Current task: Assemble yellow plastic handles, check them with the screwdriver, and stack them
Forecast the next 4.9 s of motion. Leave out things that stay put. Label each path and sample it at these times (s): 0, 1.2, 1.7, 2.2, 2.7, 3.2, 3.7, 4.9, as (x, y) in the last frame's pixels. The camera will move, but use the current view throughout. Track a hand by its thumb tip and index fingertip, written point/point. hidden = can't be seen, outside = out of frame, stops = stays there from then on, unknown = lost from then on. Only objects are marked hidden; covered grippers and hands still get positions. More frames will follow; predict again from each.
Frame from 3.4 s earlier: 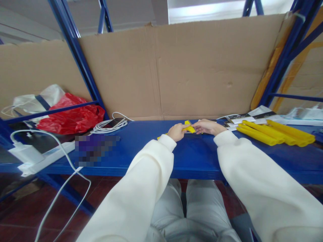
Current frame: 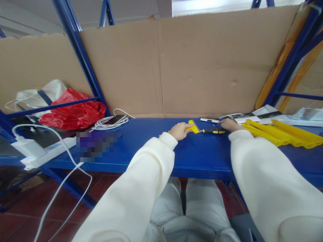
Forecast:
right hand: (221, 124)/(216, 123) (215, 127)/(215, 130) (216, 127)/(218, 129) (195, 122)/(196, 123) (193, 124)/(194, 125) (193, 123)/(193, 117) (191, 123)/(191, 124) (188, 123)/(191, 124)

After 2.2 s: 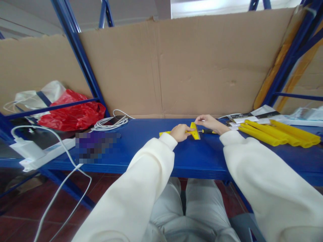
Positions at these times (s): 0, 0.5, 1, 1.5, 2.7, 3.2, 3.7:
yellow plastic scraper handle: (193, 132) (193, 132) (193, 131) (189, 124) stops
left hand: (189, 134)/(194, 130) (190, 134)/(194, 130) (190, 133)/(194, 129) (187, 128)/(190, 123) stops
right hand: (194, 123)/(195, 124) (193, 125)/(193, 126) (192, 123)/(192, 118) (190, 124)/(191, 125) (188, 123)/(191, 125) (216, 121)/(215, 121) (217, 125)/(218, 126)

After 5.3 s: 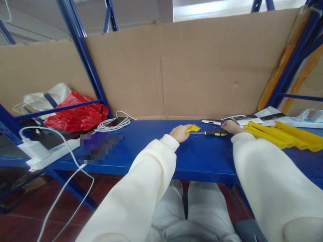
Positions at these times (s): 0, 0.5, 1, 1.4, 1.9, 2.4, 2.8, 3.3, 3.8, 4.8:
yellow plastic scraper handle: (192, 128) (186, 122) (183, 123) (185, 124) (184, 124) (185, 124) (184, 124) (183, 123) (173, 126) (172, 128)
black and yellow screwdriver: (209, 133) (209, 133) (209, 133) (209, 133) (209, 133) (209, 133) (209, 133) (209, 133) (209, 134) (209, 115)
left hand: (187, 133)/(192, 125) (185, 126)/(189, 122) (186, 128)/(186, 126) (188, 129)/(188, 127) (188, 129)/(188, 127) (189, 129)/(188, 127) (189, 128)/(188, 126) (188, 126)/(187, 124) (178, 125)/(177, 123) (176, 125)/(176, 123)

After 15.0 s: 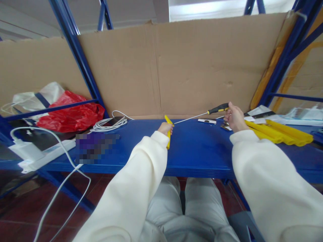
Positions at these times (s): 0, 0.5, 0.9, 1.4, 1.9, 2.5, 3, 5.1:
black and yellow screwdriver: (210, 112) (210, 113) (209, 112) (210, 113) (210, 112) (210, 113) (210, 112) (190, 131)
right hand: (226, 100)/(231, 108) (227, 100)/(232, 108) (226, 99)/(232, 108) (226, 98)/(231, 109) (229, 98)/(231, 107) (227, 99)/(231, 108) (228, 98)/(229, 106) (203, 127)/(205, 131)

